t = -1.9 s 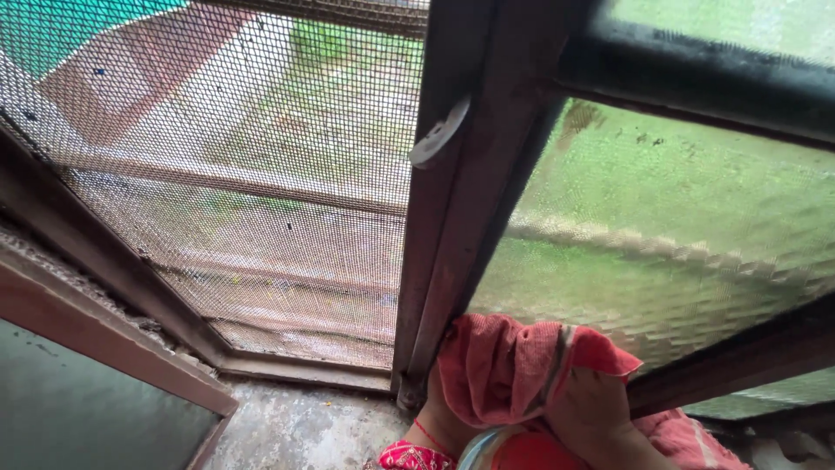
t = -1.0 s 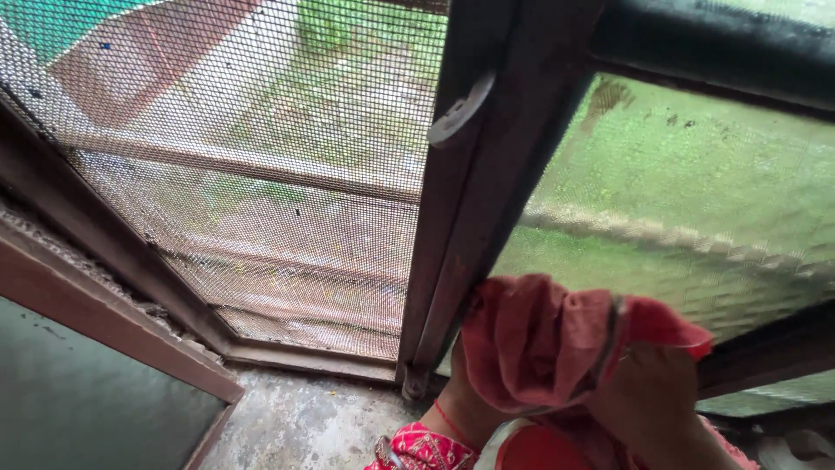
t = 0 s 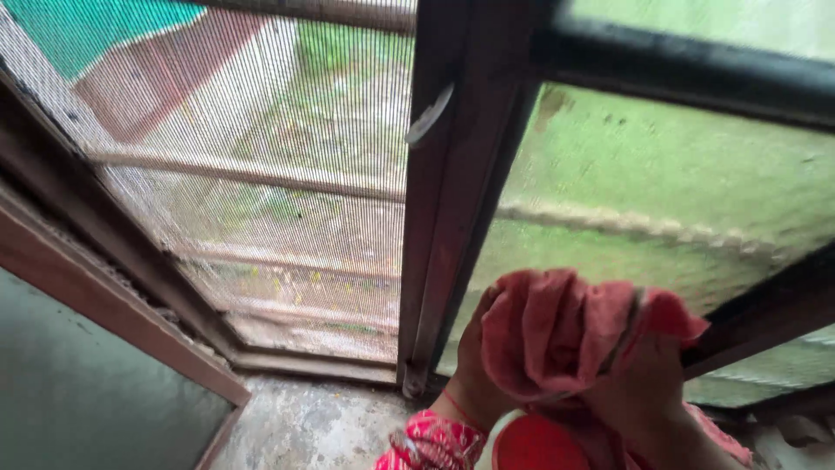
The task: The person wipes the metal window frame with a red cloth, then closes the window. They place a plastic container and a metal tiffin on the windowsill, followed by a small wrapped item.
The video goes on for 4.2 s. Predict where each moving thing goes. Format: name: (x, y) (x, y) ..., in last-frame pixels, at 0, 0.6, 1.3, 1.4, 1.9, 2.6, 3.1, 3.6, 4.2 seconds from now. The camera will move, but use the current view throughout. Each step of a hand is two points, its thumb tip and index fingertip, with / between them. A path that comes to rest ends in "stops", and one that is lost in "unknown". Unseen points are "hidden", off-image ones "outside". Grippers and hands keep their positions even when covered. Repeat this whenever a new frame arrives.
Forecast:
red cloth: (584, 339) (565, 324) (563, 279) (556, 274) (490, 293) (400, 312) (362, 465) stops
frosted glass window panel: (91, 389) (91, 389) (91, 389) (91, 389) (91, 389) (91, 389) (91, 389) (91, 389) outside
left hand: (499, 296)/(546, 280) (566, 359)/(541, 284) (548, 372)/(587, 318) (541, 390)/(576, 319) outside/(417, 426) outside/(254, 462) outside unknown
right hand: (570, 351)/(586, 330) (561, 373)/(591, 334) (601, 366)/(585, 276) (593, 363)/(580, 272) (487, 419)/(490, 325) outside/(245, 444) outside unknown

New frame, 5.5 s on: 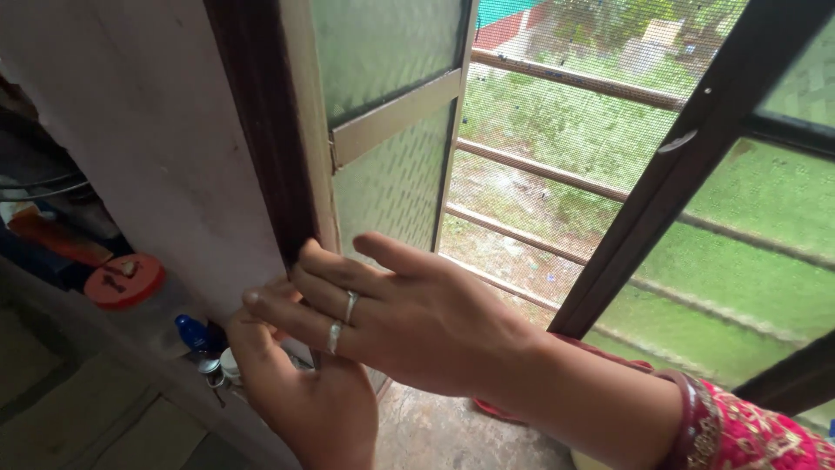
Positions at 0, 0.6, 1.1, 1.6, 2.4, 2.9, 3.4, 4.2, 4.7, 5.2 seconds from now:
red cloth: (502, 411) (502, 411) (502, 411) (627, 393) (647, 390) (655, 396) (695, 406) (728, 363) stops
frosted glass window panel: (394, 196) (457, 212) (493, 219) (504, 221) (504, 220) (514, 220) (511, 217) (511, 211) (500, 194) (517, 198)
left hand: (330, 306)/(295, 285) (485, 328)/(440, 281) (590, 307)/(569, 265) (613, 306)/(591, 267) (614, 299)/(593, 263) (650, 289)/(622, 245) (656, 241)/(645, 196) (666, 229)/(683, 173) (708, 137)/(703, 119) (731, 176)/(727, 148)
right hand: (334, 325)/(257, 295) (520, 330)/(484, 312) (583, 339)/(578, 324) (493, 363)/(481, 343) (528, 355)/(528, 325) (586, 419)/(586, 407) (577, 390)/(586, 378) (602, 299)/(597, 264) (656, 216)/(656, 188) (720, 203)/(731, 198)

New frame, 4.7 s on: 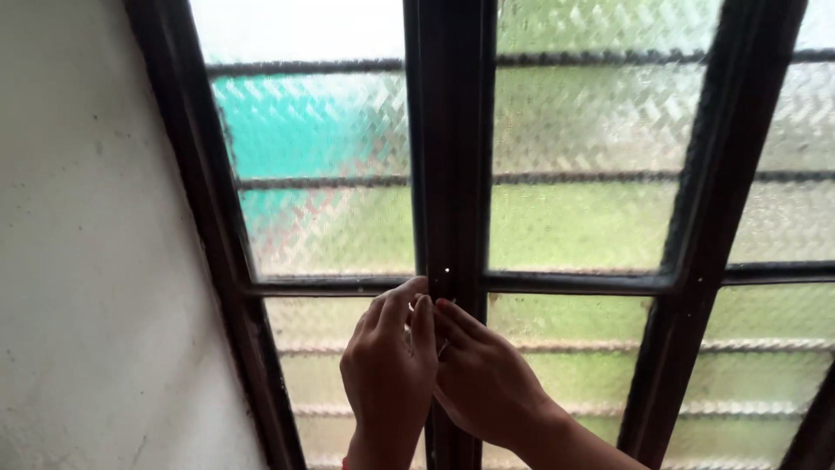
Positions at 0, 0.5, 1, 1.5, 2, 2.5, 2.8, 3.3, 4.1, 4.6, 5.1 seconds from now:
frosted glass window panel: (320, 372) (342, 369) (350, 382) (337, 400) (332, 394) (333, 389) (332, 394) (323, 393) (334, 383) (334, 378) (336, 371)
left hand: (423, 301)/(417, 285) (458, 322)/(444, 302) (475, 299)/(447, 310) (437, 307)/(425, 327) (436, 289)/(419, 307) (427, 292)/(417, 308) (424, 292)/(414, 302) (433, 297)/(407, 306) (450, 329)/(452, 303) stops
right hand: (425, 372)/(417, 345) (475, 337)/(481, 329) (482, 344)/(493, 323) (455, 320)/(463, 319) (450, 307)/(462, 303) (449, 311)/(462, 309) (452, 332)/(463, 321) (427, 382)/(424, 351) (431, 385)/(429, 354) (422, 392)/(417, 361) (435, 393)/(430, 368)

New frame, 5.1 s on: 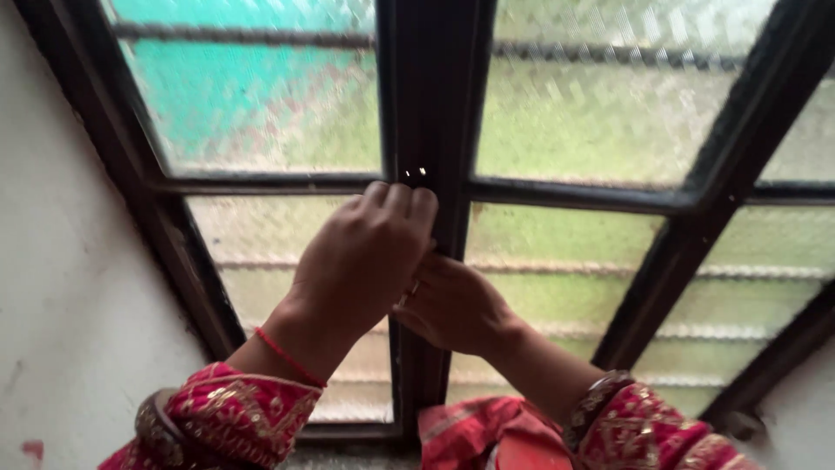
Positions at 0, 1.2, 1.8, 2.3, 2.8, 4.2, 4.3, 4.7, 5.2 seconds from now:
frosted glass window panel: (280, 287) (312, 297) stops
plastic jar with red lid: hidden outside outside outside outside outside outside (287, 454) (277, 458)
left hand: (407, 239)/(414, 215) (522, 446)/(512, 416) outside/(502, 455) outside/(496, 469) outside/(481, 460) outside outside outside/(235, 459) outside/(232, 452)
right hand: (396, 311)/(391, 285) outside/(530, 427) outside/(535, 419) outside/(531, 422) outside/(514, 439) outside/(251, 466) outside/(248, 451) outside/(244, 426) outside/(246, 428)

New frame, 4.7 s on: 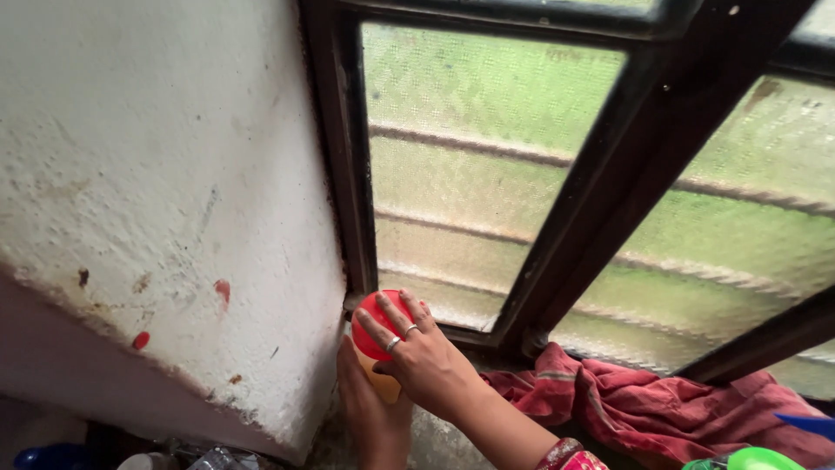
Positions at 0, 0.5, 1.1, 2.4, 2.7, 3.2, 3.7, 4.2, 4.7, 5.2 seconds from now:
plastic jar with red lid: (384, 342) (376, 345) (388, 353) (405, 339) stops
left hand: (415, 373)/(345, 339) (401, 385)/(345, 333) (400, 397)/(343, 326) (393, 387)/(359, 326) (394, 384)/(349, 332) (396, 390)/(346, 347) (449, 383)/(404, 338) (792, 373)/(758, 313) outside outside
right hand: (377, 370)/(362, 312) (367, 368)/(364, 314) (375, 385)/(420, 318) (403, 380)/(429, 323) (406, 383)/(442, 320) (423, 399)/(474, 349) (481, 401)/(504, 340) outside outside (817, 468)/(821, 400)

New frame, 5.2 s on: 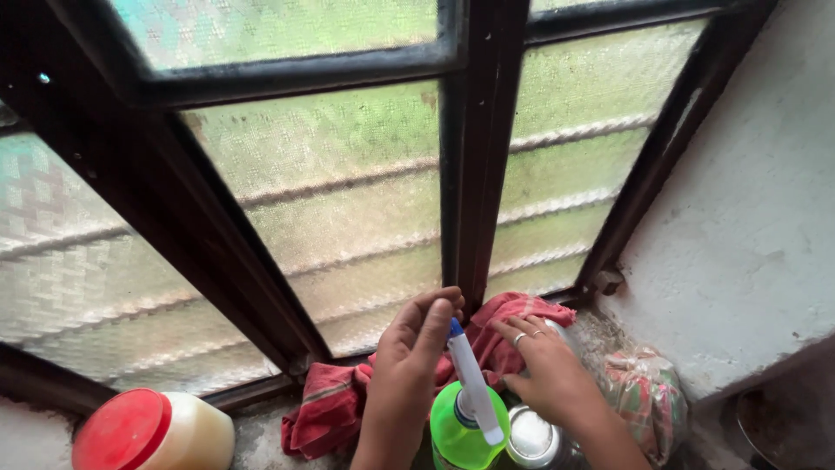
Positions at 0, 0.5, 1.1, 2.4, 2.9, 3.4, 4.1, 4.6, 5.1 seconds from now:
steel tiffin container: (548, 355) (527, 369) (534, 357) (544, 290) (513, 260) (269, 333) outside outside outside
round steel tiffin lid: (553, 345) (532, 359) (542, 347) (556, 273) (529, 233) (297, 260) outside outside outside
left hand: (439, 308)/(456, 295) (458, 309)/(498, 341) (519, 288)/(544, 321) (448, 263)/(509, 283) (399, 263)/(462, 248) (179, 359)/(269, 291) outside/(200, 439) outside outside
right hand: (501, 377)/(492, 318) (494, 324)/(490, 313) (519, 391)/(545, 299) (528, 336)/(560, 225) (503, 321)/(520, 167) (281, 408)/(268, 182) outside/(25, 420) outside/(35, 467) outside

